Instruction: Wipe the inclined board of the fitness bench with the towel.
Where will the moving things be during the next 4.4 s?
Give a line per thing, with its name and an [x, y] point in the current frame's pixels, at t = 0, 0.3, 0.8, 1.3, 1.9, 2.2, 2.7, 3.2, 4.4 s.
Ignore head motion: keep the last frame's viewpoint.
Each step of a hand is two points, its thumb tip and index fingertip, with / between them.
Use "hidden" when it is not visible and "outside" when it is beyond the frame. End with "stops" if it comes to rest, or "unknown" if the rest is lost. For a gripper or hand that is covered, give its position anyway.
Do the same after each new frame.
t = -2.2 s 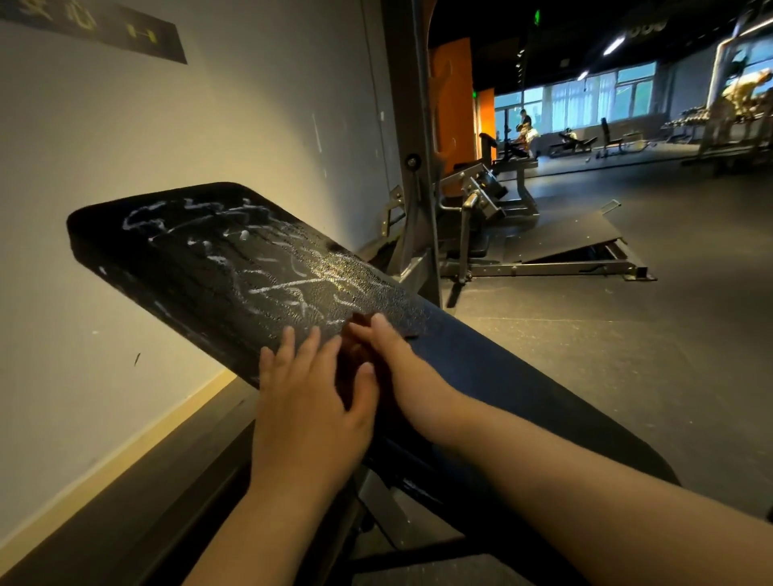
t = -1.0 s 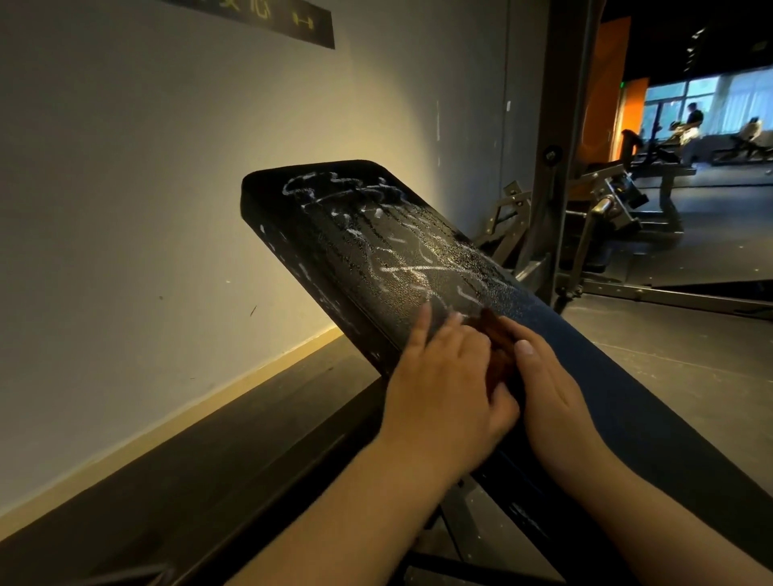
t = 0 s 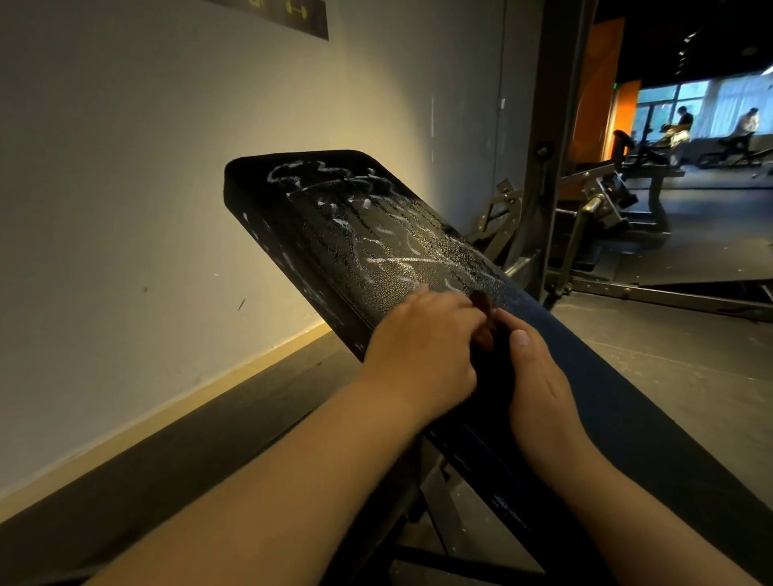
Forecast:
small dark red towel: [483, 324] [479, 309] [499, 323] [501, 339] [472, 335] [476, 286] [467, 281] [446, 291] [480, 282]
left hand: [458, 344]/[480, 312] [473, 339]/[484, 306] [504, 361]/[519, 328] [494, 341]/[509, 309] [456, 346]/[497, 313] [416, 320]/[439, 301] [421, 323]/[434, 302] [424, 313]/[432, 290] [438, 303]/[438, 277]
right hand: [526, 334]/[495, 305] [524, 334]/[493, 307] [530, 333]/[502, 306] [529, 334]/[501, 308] [455, 340]/[464, 291] [479, 278]/[479, 251] [467, 277]/[461, 258] [457, 309]/[439, 274] [489, 292]/[472, 263]

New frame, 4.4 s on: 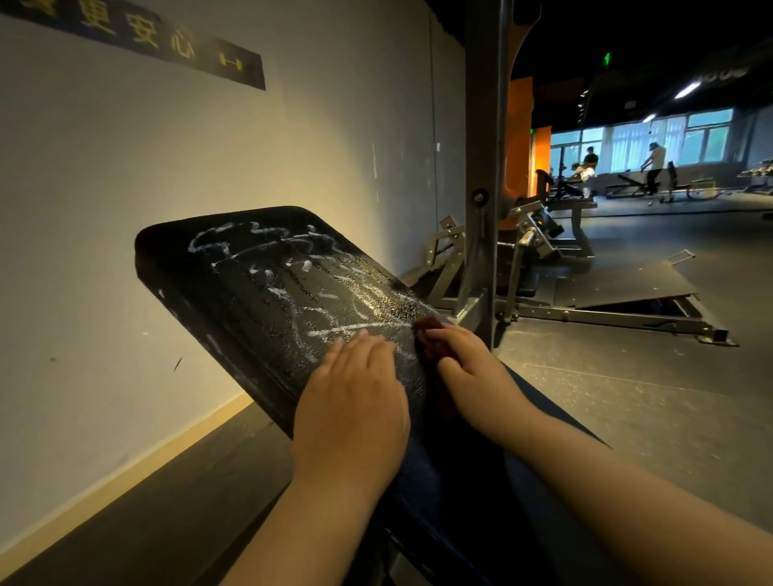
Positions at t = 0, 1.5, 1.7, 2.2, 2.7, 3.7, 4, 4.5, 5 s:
small dark red towel: [431, 344] [417, 395] [414, 343] [406, 387] [415, 404] [437, 342] [427, 365] [437, 351] [465, 343]
left hand: [389, 379]/[387, 346] [386, 364]/[386, 315] [389, 365]/[386, 318] [381, 367]/[382, 319] [381, 372]/[380, 326] [392, 371]/[382, 322] stops
right hand: [442, 356]/[422, 324] [416, 408]/[386, 374] [419, 357]/[408, 330] [395, 378]/[372, 350] [409, 392]/[386, 362] [445, 350]/[426, 327] [440, 376]/[411, 349] [450, 359]/[425, 338] [472, 349]/[450, 329]

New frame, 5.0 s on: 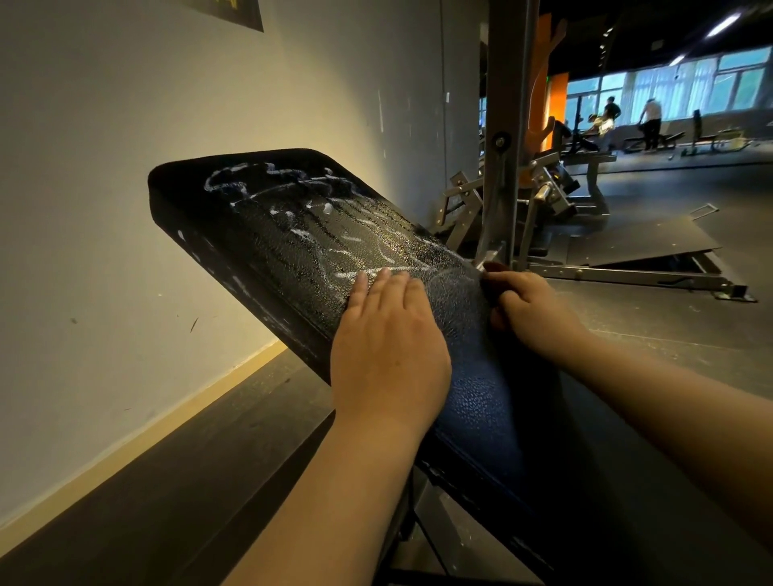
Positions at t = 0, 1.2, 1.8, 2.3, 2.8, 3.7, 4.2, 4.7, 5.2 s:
small dark red towel: [494, 288] [449, 335] [440, 305] [405, 298] [361, 314] [373, 258] [402, 268] [391, 275] [354, 260]
left hand: [426, 306]/[413, 258] [422, 360]/[428, 327] [361, 341]/[365, 302] [349, 346]/[358, 302] [344, 355]/[350, 307] [422, 302]/[396, 236] [421, 307]/[408, 281] [389, 294]/[387, 256] [339, 255]/[338, 220]
right hand: [502, 293]/[478, 274] [470, 364]/[430, 328] [449, 314]/[424, 287] [418, 311]/[390, 281] [380, 336]/[343, 299] [416, 248]/[378, 239] [428, 284]/[407, 256] [421, 283]/[403, 255] [408, 279]/[398, 248]

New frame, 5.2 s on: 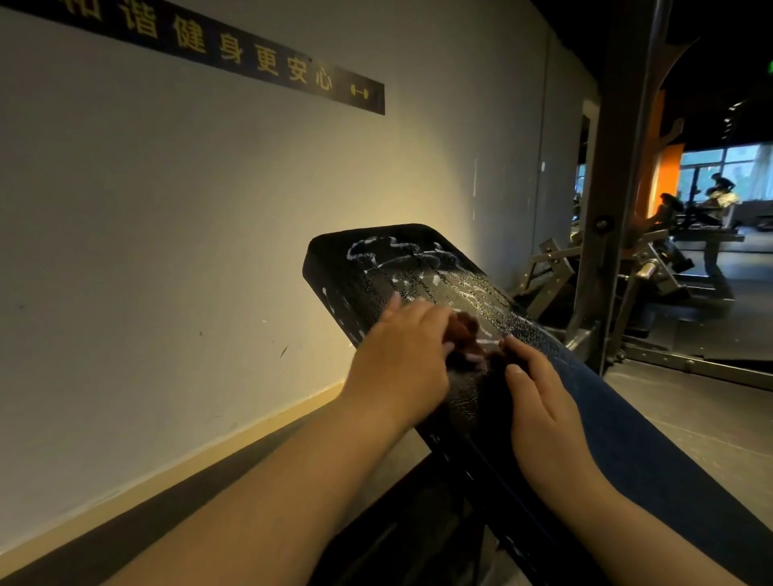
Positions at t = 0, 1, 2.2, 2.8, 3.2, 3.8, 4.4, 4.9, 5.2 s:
small dark red towel: [461, 333] [435, 304] [486, 345] [408, 277] [368, 238] [430, 273] [408, 256] [425, 277] [467, 321]
left hand: [450, 328]/[452, 298] [438, 314]/[427, 295] [476, 359]/[481, 351] [406, 281]/[409, 277] [365, 250]/[371, 245] [429, 292]/[437, 287] [398, 268]/[404, 257] [424, 293]/[426, 285] [453, 326]/[462, 313]
right hand: [509, 358]/[500, 328] [493, 364]/[488, 324] [501, 372]/[492, 325] [494, 368]/[472, 331] [492, 367]/[470, 332] [492, 368]/[469, 332] [491, 368]/[470, 333] [496, 368]/[481, 330] [497, 364]/[482, 339]

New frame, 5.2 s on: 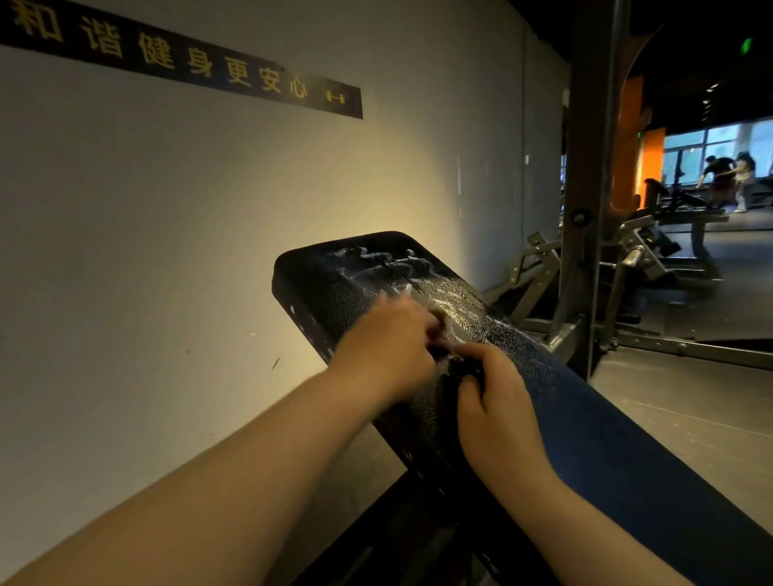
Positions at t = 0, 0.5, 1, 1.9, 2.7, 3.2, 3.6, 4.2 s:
small dark red towel: [437, 331] [433, 325] [422, 325] [416, 342] [439, 327] [439, 341] [442, 340] [482, 329]
left hand: [422, 338]/[433, 322] [425, 337]/[457, 335] [376, 338]/[395, 313] [378, 341]/[391, 319] [415, 357]/[410, 335] [411, 356]/[404, 327] [412, 356]/[407, 327] [433, 380]/[439, 351]
right hand: [468, 374]/[450, 350] [413, 362]/[422, 298] [438, 368]/[414, 329] [446, 383]/[415, 355] [449, 358]/[438, 309] [459, 397]/[417, 366] [461, 399]/[421, 363] [491, 352]/[475, 317]

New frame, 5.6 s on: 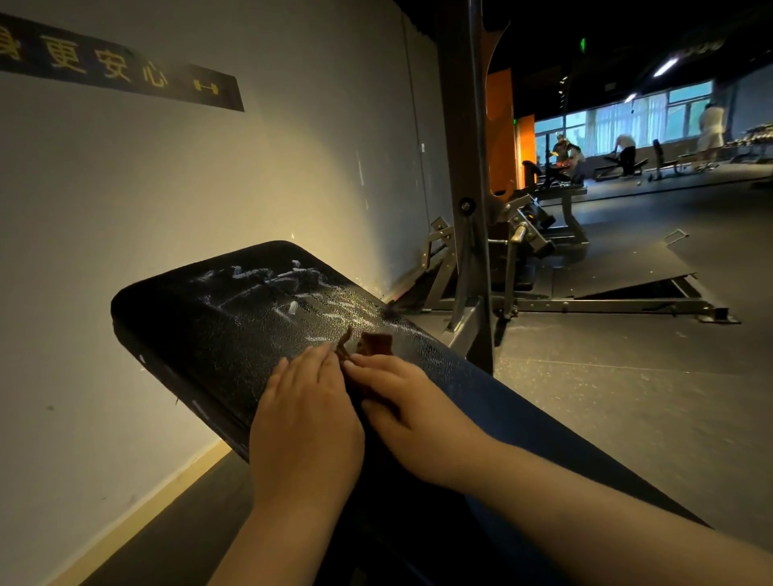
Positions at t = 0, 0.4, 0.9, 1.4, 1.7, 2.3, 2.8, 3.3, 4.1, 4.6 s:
small dark red towel: [370, 353] [373, 356] [390, 343] [401, 344] [394, 353] [412, 360] [419, 376] [431, 381] [402, 356] [399, 338]
left hand: [333, 389]/[332, 351] [328, 395]/[328, 353] [325, 407]/[326, 366] [340, 383]/[337, 340] [346, 386]/[340, 350] [363, 394]/[360, 372] [393, 395]/[380, 360] [397, 393]/[389, 355] [386, 401]/[379, 380] [383, 398]/[380, 374]
right hand: [369, 398]/[343, 356] [379, 399]/[352, 358] [407, 372]/[386, 335] [406, 364]/[388, 329] [419, 381]/[388, 349] [423, 386]/[398, 350] [437, 412]/[407, 376] [457, 405]/[428, 371] [420, 385]/[390, 353] [418, 357]/[395, 328]

